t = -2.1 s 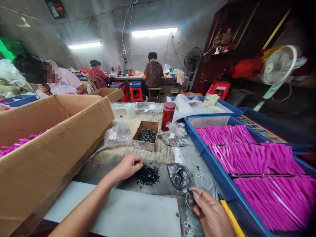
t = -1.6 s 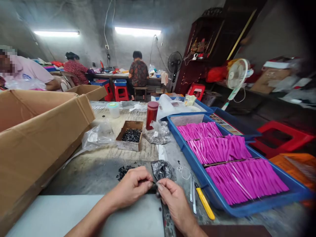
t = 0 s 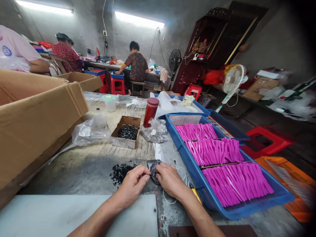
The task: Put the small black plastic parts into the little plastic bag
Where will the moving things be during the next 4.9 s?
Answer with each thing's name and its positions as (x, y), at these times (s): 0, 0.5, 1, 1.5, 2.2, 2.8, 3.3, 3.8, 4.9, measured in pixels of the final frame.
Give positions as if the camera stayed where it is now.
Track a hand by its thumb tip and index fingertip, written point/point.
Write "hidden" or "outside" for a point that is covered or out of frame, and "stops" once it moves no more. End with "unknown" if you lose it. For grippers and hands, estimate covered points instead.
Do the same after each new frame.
right hand: (158, 174)/(156, 176) (160, 175)/(157, 176) (161, 173)/(158, 176) (162, 172)/(157, 174) (161, 173)/(158, 175) (161, 172)/(158, 175) (162, 172)/(155, 171) (161, 171)/(157, 174) (162, 169)/(164, 175)

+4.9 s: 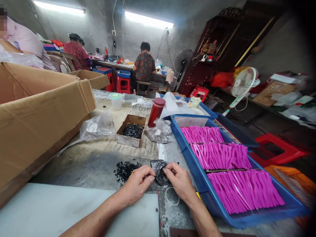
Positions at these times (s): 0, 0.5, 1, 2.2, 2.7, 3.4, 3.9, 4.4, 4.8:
right hand: (165, 169)/(168, 175) (164, 174)/(159, 172) (160, 179)/(159, 176) (160, 180)/(159, 178) (159, 180)/(159, 179) (159, 180)/(159, 179) (158, 181)/(159, 179) (158, 178)/(159, 176) (159, 180)/(160, 175)

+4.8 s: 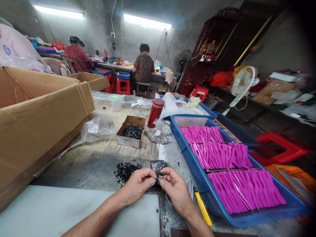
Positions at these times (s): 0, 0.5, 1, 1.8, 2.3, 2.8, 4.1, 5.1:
small metal tool with white string loop: (168, 197) (168, 197) (168, 198) (174, 196) (172, 197) (172, 198) (163, 185) (171, 198)
small black plastic part: (157, 178) (157, 179) (156, 178) (132, 140) hidden hidden hidden hidden
small black plastic part: hidden hidden hidden hidden hidden (134, 160) (160, 180) (153, 173)
left hand: (156, 180)/(156, 184) (157, 180)/(156, 184) (156, 180)/(154, 184) (129, 142)/(133, 141) (131, 161)/(133, 162) (132, 159)/(133, 162) (158, 179)/(160, 186) (151, 174)/(152, 179)
right hand: (159, 180)/(159, 175) (158, 180)/(159, 175) (160, 179)/(161, 173) (172, 184)/(170, 180) (169, 184)/(167, 181) (169, 186)/(168, 182) (162, 182)/(159, 185) (164, 173)/(159, 175)

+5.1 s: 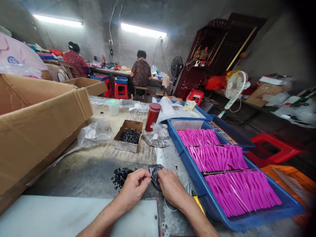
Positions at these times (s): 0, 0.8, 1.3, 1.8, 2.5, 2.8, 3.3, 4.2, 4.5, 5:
small metal tool with white string loop: (169, 204) (169, 202) (168, 202) (160, 184) (160, 184) (160, 184) (158, 186) (168, 201) stops
small black plastic part: (151, 178) (152, 179) (154, 180) (156, 180) (157, 182) (157, 183) (156, 184) (143, 162) (129, 132) hidden
left hand: (149, 179)/(150, 184) (150, 180)/(151, 184) (155, 182)/(153, 185) (156, 182)/(154, 185) (156, 183)/(157, 188) (154, 183)/(157, 189) (153, 183)/(155, 190) (142, 164)/(142, 168) (128, 133)/(129, 133) (133, 169)/(135, 173)
right hand: (162, 178)/(158, 180) (164, 180)/(156, 176) (161, 180)/(160, 180) (160, 180)/(159, 186) (160, 179)/(159, 185) (160, 179)/(159, 187) (157, 183)/(159, 190) (164, 182)/(161, 180) (167, 184)/(164, 183) (167, 185)/(165, 186)

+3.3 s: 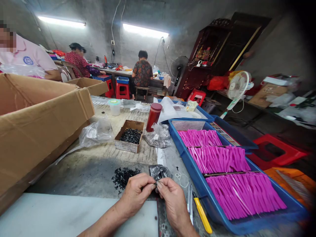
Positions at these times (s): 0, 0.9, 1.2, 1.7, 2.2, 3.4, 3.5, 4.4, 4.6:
small metal tool with white string loop: (159, 186) (168, 202) (169, 201) (170, 203) (170, 202) (171, 201) (170, 202) (169, 203) (167, 202)
small black plastic part: (156, 184) (143, 162) (130, 131) hidden hidden hidden hidden hidden hidden
small black plastic part: hidden hidden hidden hidden (139, 166) (153, 180) stops
left hand: (153, 183)/(155, 191) (142, 164)/(143, 168) (128, 133)/(130, 133) (133, 169)/(135, 172) (136, 168)/(138, 171) (152, 181)/(152, 186) (151, 180)/(151, 186) (155, 181)/(154, 184) (155, 182)/(153, 184)
right hand: (158, 183)/(159, 190) (165, 182)/(162, 181) (168, 185)/(165, 184) (167, 186)/(165, 186) (167, 186)/(165, 187) (166, 176)/(161, 178) (164, 177)/(159, 180) (163, 181)/(159, 181) (159, 184)/(156, 183)

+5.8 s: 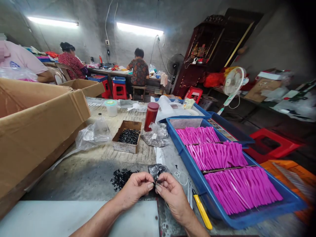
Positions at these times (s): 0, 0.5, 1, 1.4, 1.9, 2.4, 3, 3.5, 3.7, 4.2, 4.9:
small metal tool with white string loop: (158, 186) (158, 186) (158, 187) (157, 187) (169, 201) (171, 202) (171, 202) (172, 200) (171, 202) stops
small black plastic part: (155, 183) (155, 183) (155, 185) (155, 185) (143, 166) (129, 133) hidden hidden hidden hidden hidden
small black plastic part: hidden hidden hidden hidden hidden hidden hidden (140, 170) (146, 175) (148, 178) (148, 179)
left hand: (155, 185)/(153, 187) (156, 186)/(153, 189) (157, 187)/(154, 192) (157, 187)/(154, 191) (143, 168)/(141, 170) (127, 136)/(130, 134) (132, 173)/(135, 176) (137, 170)/(138, 176) (143, 175)/(143, 181) (146, 178)/(145, 183) (147, 178)/(146, 183)
right hand: (156, 186)/(159, 184) (156, 186)/(159, 185) (156, 187)/(159, 183) (156, 185)/(159, 182) (164, 182)/(164, 181) (170, 187)/(168, 185) (168, 186)/(167, 186) (166, 181)/(164, 182) (164, 178)/(159, 180) (163, 179)/(159, 181) (165, 179)/(161, 183)

